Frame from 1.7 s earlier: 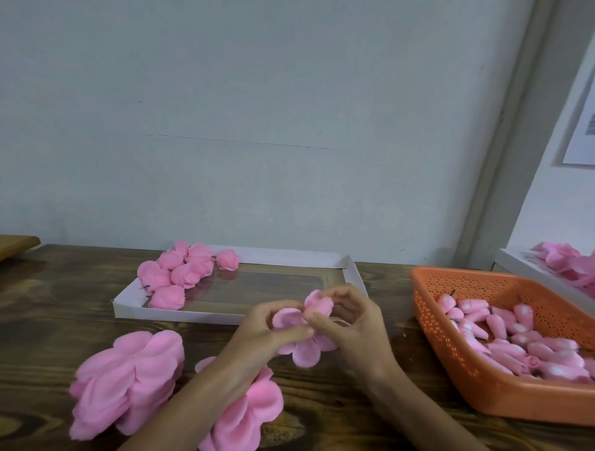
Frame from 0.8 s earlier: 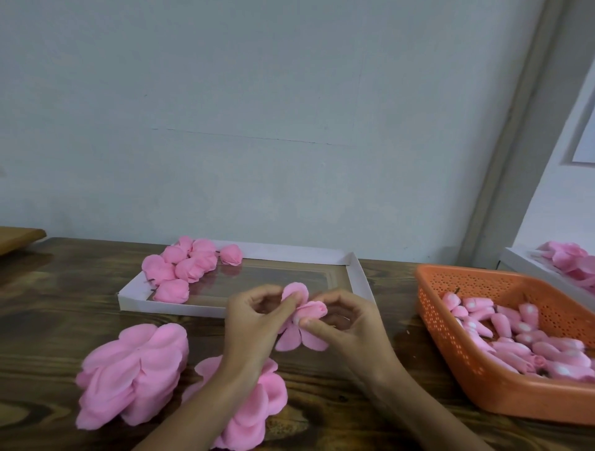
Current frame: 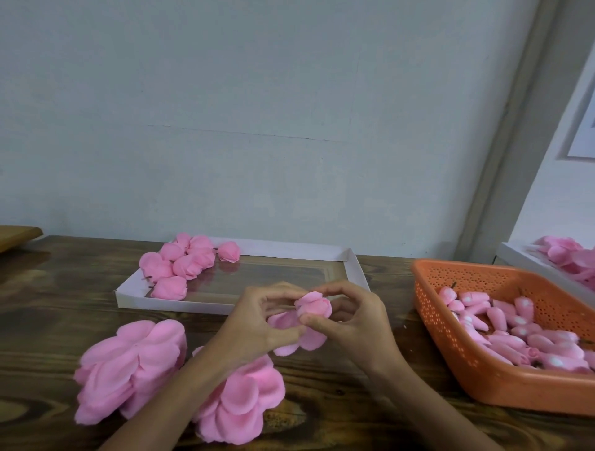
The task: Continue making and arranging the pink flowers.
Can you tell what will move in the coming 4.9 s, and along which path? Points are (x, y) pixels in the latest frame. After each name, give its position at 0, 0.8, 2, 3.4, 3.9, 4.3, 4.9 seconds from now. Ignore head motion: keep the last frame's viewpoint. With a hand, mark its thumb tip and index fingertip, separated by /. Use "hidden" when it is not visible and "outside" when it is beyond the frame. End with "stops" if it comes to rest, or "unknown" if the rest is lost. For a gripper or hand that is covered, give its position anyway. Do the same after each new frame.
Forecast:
pink foam rose bud: (311, 315) (318, 309) (318, 313) (319, 305) (294, 322) (271, 318) (264, 315)
left hand: (312, 327)/(317, 294) (314, 307)/(310, 286) (317, 295)/(316, 291) (297, 288)/(309, 285) (317, 283)/(311, 307) (260, 275)/(273, 307) (243, 272)/(264, 303)
right hand: (301, 319)/(313, 292) (313, 301)/(313, 288) (312, 313)/(317, 279) (309, 308)/(314, 298) (280, 332)/(298, 325) (283, 315)/(288, 312) (262, 344)/(281, 332)

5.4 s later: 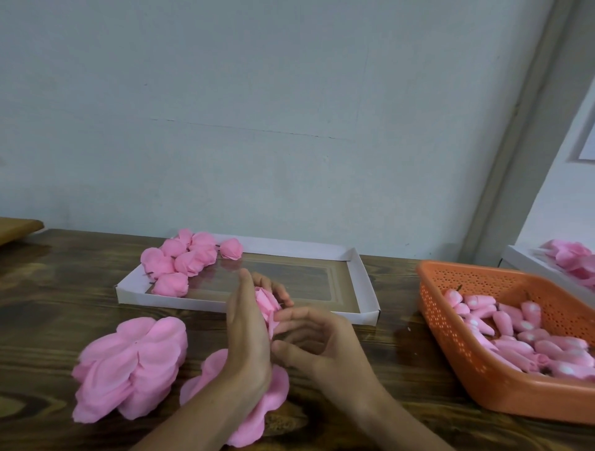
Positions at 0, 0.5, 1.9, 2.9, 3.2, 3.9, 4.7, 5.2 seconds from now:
pink foam rose bud: (267, 307) (271, 311) (306, 321) (300, 297) (292, 302) (271, 300) (267, 298) (275, 298)
left hand: (246, 267)/(272, 294) (249, 271)/(271, 298) (325, 334)/(330, 292) (326, 307)/(321, 273) (334, 308)/(328, 311) (308, 285)/(310, 302) (295, 292)/(295, 314) (315, 281)/(320, 306)
right hand: (271, 350)/(273, 320) (279, 335)/(283, 309) (315, 319)/(308, 302) (297, 319)/(297, 297) (299, 317)/(306, 309) (308, 313)/(306, 299) (299, 318)/(299, 286) (289, 319)/(280, 318)

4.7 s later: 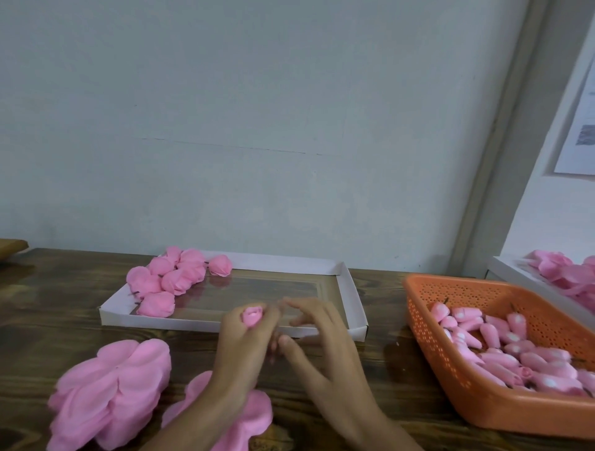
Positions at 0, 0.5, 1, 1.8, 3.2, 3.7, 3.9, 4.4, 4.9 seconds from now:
pink foam rose bud: (252, 317) (260, 318) (220, 300) (244, 310) (250, 315) (258, 318) (255, 317) (267, 323) (292, 316)
pink five-petal foam cutout: (221, 411) (221, 411) (231, 407) (300, 329) (280, 341) (280, 339) (277, 338) (283, 352) (292, 339)
left hand: (281, 309)/(280, 333) (298, 299)/(306, 324) (252, 279)/(231, 315) (272, 285)/(274, 300) (272, 287)/(296, 293) (278, 295)/(294, 302) (276, 290)/(292, 294) (284, 300)/(298, 288) (300, 328)/(296, 301)
right hand: (283, 337)/(283, 304) (274, 338)/(264, 338) (244, 401)/(249, 382) (310, 322)/(311, 333) (293, 337)/(279, 334) (285, 328)/(282, 318) (279, 330)/(267, 315) (269, 345)/(261, 328) (294, 326)/(286, 310)

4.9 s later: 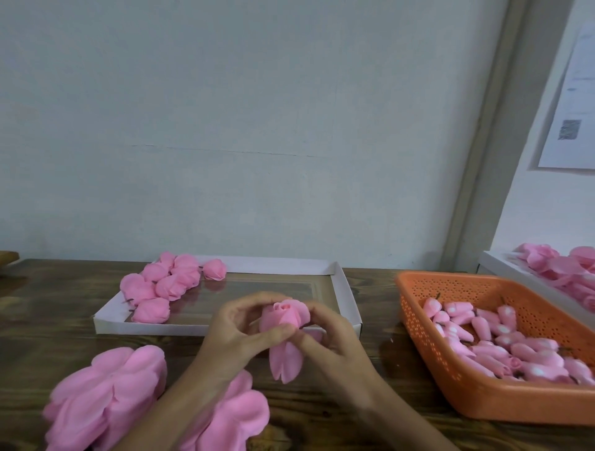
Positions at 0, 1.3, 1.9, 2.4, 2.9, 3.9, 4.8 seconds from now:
pink foam rose bud: (285, 316) (282, 320) (281, 315) (282, 320) (270, 310) (279, 315) (271, 317)
left hand: (293, 328)/(289, 302) (290, 328)/(289, 308) (291, 321)/(279, 308) (292, 331)/(289, 288) (276, 317)/(276, 296) (292, 327)/(290, 290) (287, 328)/(285, 309)
right hand: (287, 326)/(279, 311) (298, 313)/(296, 310) (283, 332)/(290, 309) (278, 341)/(285, 315) (298, 326)/(302, 320) (283, 339)/(287, 313) (306, 319)/(307, 326)

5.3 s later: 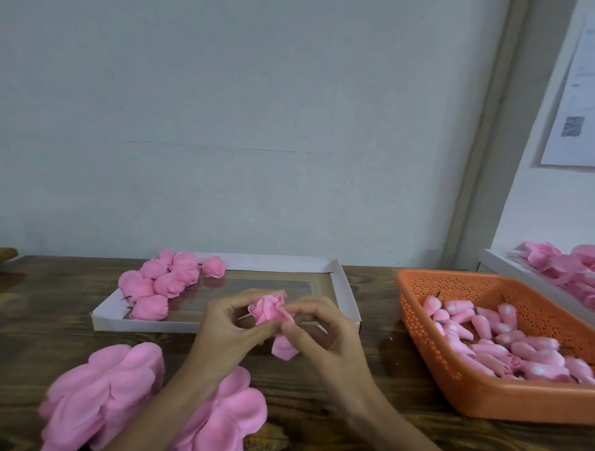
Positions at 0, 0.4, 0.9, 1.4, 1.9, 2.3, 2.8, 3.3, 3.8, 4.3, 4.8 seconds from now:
pink foam rose bud: (269, 310) (281, 315) (291, 321) (296, 305) (279, 326) (285, 323) (268, 309) (273, 315) (278, 317) stops
pink five-petal foam cutout: (280, 326) (289, 328) (299, 327) (303, 315) (284, 335) (289, 334) (279, 319) (276, 320) (280, 323) stops
left hand: (284, 321)/(283, 292) (297, 313)/(302, 303) (279, 303)/(296, 291) (293, 316)/(293, 280) (307, 351)/(308, 316) (301, 334)/(308, 324) (288, 315)/(291, 307) (295, 319)/(298, 307) (284, 344)/(299, 302) (291, 348)/(304, 295) (293, 328)/(310, 306)
right hand: (286, 323)/(281, 311) (281, 334)/(283, 311) (283, 326)/(287, 306) (290, 317)/(298, 299) (276, 339)/(285, 319) (281, 333)/(304, 319) (290, 336)/(305, 315) (296, 322)/(302, 312) (291, 331)/(296, 311) (296, 330)/(293, 304) (297, 332)/(296, 306)

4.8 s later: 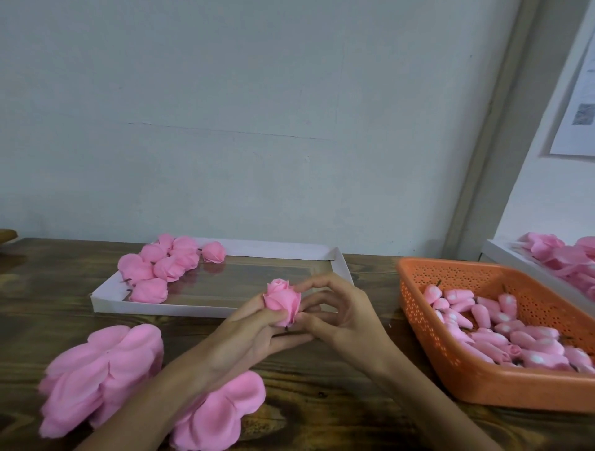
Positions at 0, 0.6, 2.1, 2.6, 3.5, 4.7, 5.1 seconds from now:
pink foam rose bud: (282, 301) (282, 304) (294, 306) (294, 309) (280, 304) (284, 314) (290, 329)
pink five-petal foam cutout: (283, 308) (284, 310) (295, 312) (294, 313) (281, 311) (284, 319) (290, 332)
left hand: (292, 312)/(310, 291) (290, 309)/(305, 300) (299, 314)/(314, 287) (304, 330)/(310, 296) (289, 315)/(318, 303) (294, 322)/(316, 307) (313, 356)/(310, 318)
right hand: (296, 316)/(296, 290) (288, 323)/(294, 299) (295, 315)/(303, 305) (295, 317)/(303, 289) (291, 318)/(294, 296) (291, 320)/(292, 308) (295, 329)/(288, 311)

